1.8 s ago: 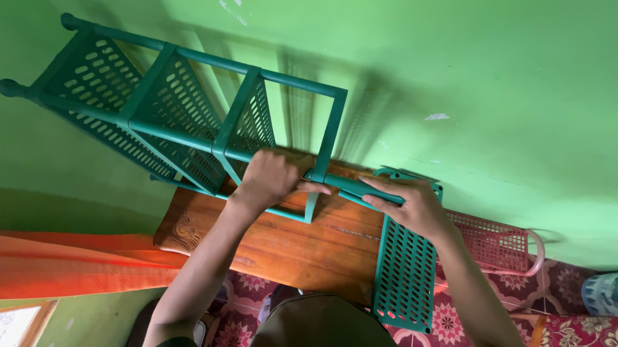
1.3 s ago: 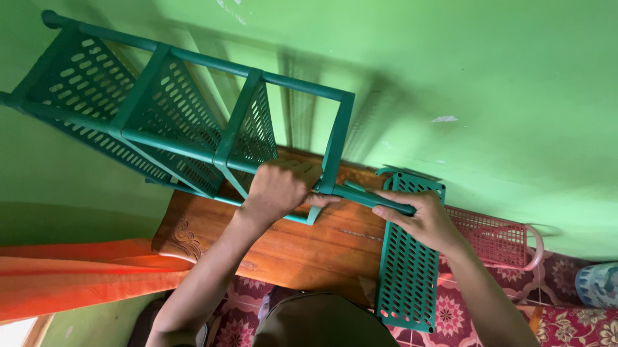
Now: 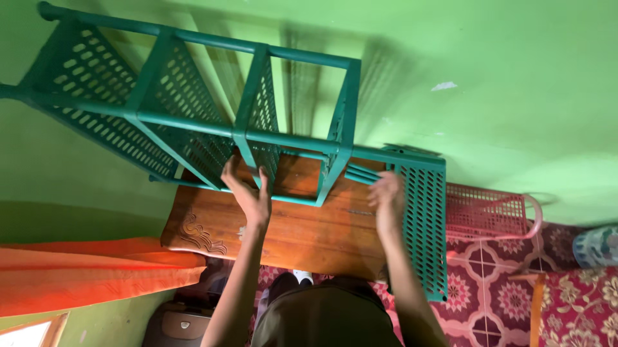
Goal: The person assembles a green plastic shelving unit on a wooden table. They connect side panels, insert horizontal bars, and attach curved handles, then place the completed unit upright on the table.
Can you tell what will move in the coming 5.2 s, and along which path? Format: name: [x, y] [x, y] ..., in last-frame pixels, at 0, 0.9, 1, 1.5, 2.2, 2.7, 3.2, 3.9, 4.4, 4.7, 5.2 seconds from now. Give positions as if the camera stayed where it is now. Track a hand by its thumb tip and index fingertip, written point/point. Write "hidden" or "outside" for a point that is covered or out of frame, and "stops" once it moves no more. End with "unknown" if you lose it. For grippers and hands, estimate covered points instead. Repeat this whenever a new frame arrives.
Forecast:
green plastic shelving unit: [198, 114] [212, 154] [217, 163] [227, 192] [232, 193] [239, 187] [243, 191] [234, 188] [218, 198] [213, 203] [193, 180]
green plastic rod: [396, 158] [428, 152] [431, 158] [417, 136] [379, 133] [375, 133] [376, 134] [370, 126] [366, 133] [370, 147] [363, 167]
left hand: [262, 167]/[231, 155] [273, 183]/[260, 186] [274, 189]/[260, 191] [277, 184]/[264, 180] [279, 168]/[270, 157] [283, 165]/[275, 155] [275, 241]/[264, 220] [263, 241]/[245, 241] [237, 227]/[204, 221] [290, 289]/[269, 269] [320, 284]/[283, 266]
right hand: [383, 181]/[380, 174] [334, 207]/[344, 192] [334, 214]/[340, 208] [336, 213]/[339, 217] [327, 193]/[330, 203] [328, 182]/[336, 208] [327, 185]/[337, 187] [294, 268]/[297, 256] [288, 257]/[302, 246] [293, 239]/[302, 230] [325, 155]/[321, 148]

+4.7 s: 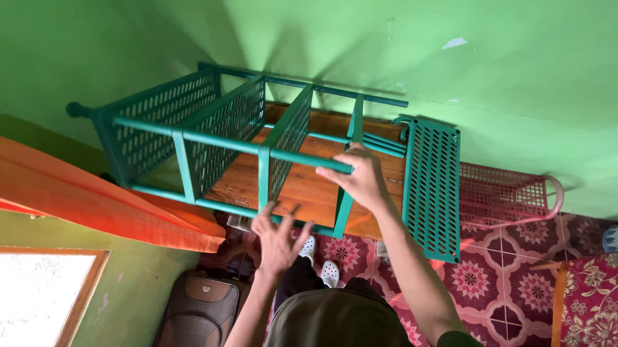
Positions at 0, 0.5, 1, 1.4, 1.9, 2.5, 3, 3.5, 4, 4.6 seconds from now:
green plastic shelving unit: [246, 145] [231, 119] [241, 85] [234, 70] [237, 75] [253, 96] stops
green plastic rod: [386, 101] [380, 121] [374, 140] [369, 155] [378, 157] [360, 162] stops
green plastic rod: [383, 149] [383, 149] [383, 149] [383, 149] [383, 149] [383, 149] [383, 149] [385, 146] [386, 142] [406, 150]
left hand: [314, 224]/[295, 206] [343, 209]/[309, 194] [354, 162]/[321, 148] [339, 131]/[312, 111] [348, 127]/[338, 129] [381, 168]/[378, 162] [366, 144]/[357, 140] [365, 141]/[353, 142] [357, 138]/[353, 141] [385, 181]/[379, 177]
right hand: [318, 172]/[326, 167] [349, 91]/[344, 89] [373, 121]/[382, 99] [353, 106]/[371, 93] [354, 109]/[368, 93] [387, 156]/[388, 160] [401, 161]/[402, 152] [395, 169]/[399, 153] [398, 164]/[403, 149] [398, 158]/[392, 157]

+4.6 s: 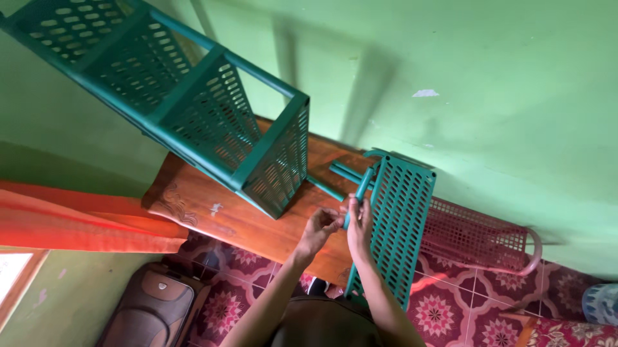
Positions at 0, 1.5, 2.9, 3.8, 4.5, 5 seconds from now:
green plastic shelving unit: [179, 106] [169, 90] [171, 74] [191, 105] stops
green plastic rod: [359, 196] [325, 142] [334, 121] [349, 131] stops
left hand: [339, 221]/[336, 214] [298, 141]/[299, 85] [311, 117]/[313, 89] [331, 209]/[335, 204] [325, 194]/[321, 193] [335, 185]/[333, 180]
right hand: [354, 201]/[351, 196] [329, 154]/[338, 135] [342, 126]/[338, 117] [359, 204]/[364, 221] [341, 205]/[346, 193] [356, 190]/[355, 180]

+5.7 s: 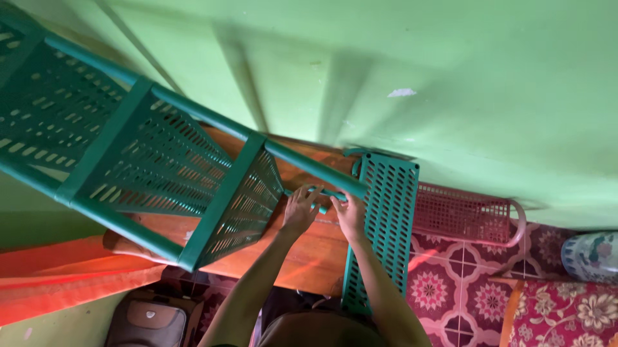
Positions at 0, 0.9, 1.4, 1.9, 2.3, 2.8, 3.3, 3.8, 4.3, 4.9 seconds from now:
green plastic shelving unit: [135, 154] [135, 154] [135, 154] [80, 135] [65, 139] [38, 151] [22, 156] [93, 121] [116, 118] [88, 161]
green plastic rod: [307, 202] [307, 202] [307, 202] [307, 202] [307, 202] [307, 202] [307, 202] [307, 202] [316, 218] [329, 241]
green plastic rod: [316, 169] [316, 169] [316, 169] [316, 169] [316, 169] [316, 169] [316, 169] [316, 169] [363, 150] [378, 131]
green plastic rod: [326, 193] [319, 234] [269, 278] [246, 289] [244, 285] [247, 292] [266, 267] [311, 244] [339, 242] [407, 227]
left hand: [319, 206]/[321, 186] [289, 278]/[288, 264] [204, 275]/[158, 240] [205, 266]/[185, 217] [198, 270]/[186, 219] [198, 283]/[188, 231] [208, 276]/[189, 232] [178, 216]/[128, 198] [196, 190]/[193, 181] [194, 211]/[193, 201]
right hand: [331, 197]/[337, 187] [317, 245]/[318, 235] [273, 286]/[278, 263] [251, 295]/[251, 277] [246, 293]/[245, 273] [239, 306]/[244, 276] [255, 291]/[266, 256] [352, 285]/[348, 263] [246, 222]/[268, 216] [279, 234]/[290, 229]

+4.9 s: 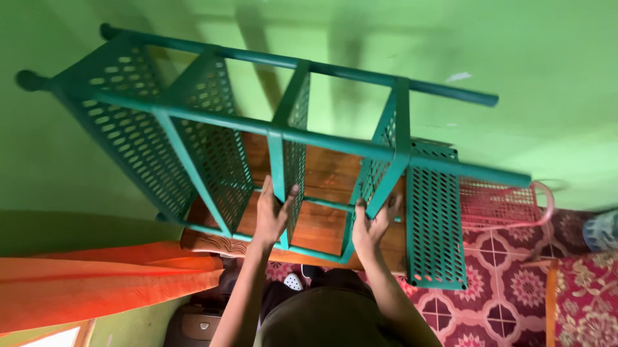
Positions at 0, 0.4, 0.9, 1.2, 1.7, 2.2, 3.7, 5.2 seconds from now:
green plastic shelving unit: [237, 145] [234, 169] [241, 177] [250, 177] [257, 181] [262, 190] [270, 181] [229, 191]
green plastic rod: [384, 216] [397, 240] [405, 267] [412, 266] [397, 278] [369, 282] [381, 280] [389, 307]
green plastic rod: [453, 93] [452, 81] [460, 70] [464, 70] [427, 107] [392, 135] [384, 148] [366, 184]
green plastic rod: [470, 171] [483, 131] [479, 82] [484, 79] [445, 96] [404, 110] [393, 123] [379, 150]
left hand: [296, 186]/[291, 180] [293, 193]/[287, 191] [288, 173]/[283, 172] [299, 171]/[295, 176] [304, 170]/[296, 174] [294, 203]/[285, 177] [297, 272]/[288, 255] [285, 277]/[266, 265]
right hand: [360, 199]/[371, 192] [364, 197]/[382, 182] [357, 207]/[387, 181] [360, 232]/[383, 204] [357, 225]/[371, 204] [349, 211]/[364, 185] [384, 226]/[377, 219] [315, 235]/[333, 220]

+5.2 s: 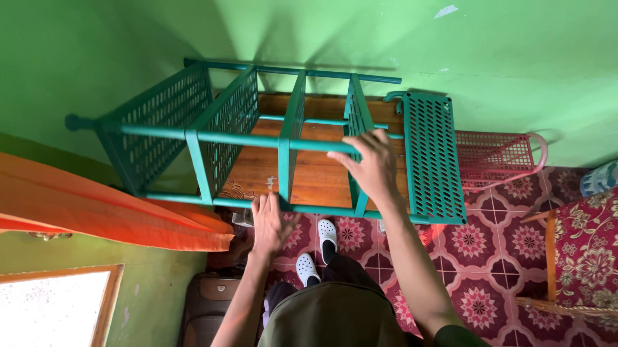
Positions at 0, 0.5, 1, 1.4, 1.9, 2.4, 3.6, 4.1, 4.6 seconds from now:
green plastic shelving unit: [246, 135] [248, 119] [248, 73] [251, 53] [256, 49] [245, 47] stops
green plastic rod: [396, 217] [423, 167] [432, 110] [432, 65] [431, 42] [427, 32] stops
green plastic rod: [380, 79] hidden hidden hidden hidden hidden [372, 91] hidden hidden
green plastic rod: [388, 135] [388, 135] [388, 135] [388, 135] [388, 135] [388, 135] [377, 146] [387, 134] [401, 89]
left hand: [301, 208]/[283, 197] [309, 170]/[287, 152] [306, 112]/[291, 82] [308, 72]/[292, 47] [308, 53]/[296, 29] [324, 90]/[307, 75] [359, 156]/[362, 141] [376, 151]/[373, 146] [370, 86]/[361, 90]
right hand: [327, 156]/[342, 141] [394, 156]/[404, 140] [382, 121]/[393, 102] [387, 80]/[392, 62] [386, 60]/[392, 42] [380, 94]/[388, 76] [387, 150]/[387, 137] [381, 135]/[380, 136] [395, 96]/[390, 100]

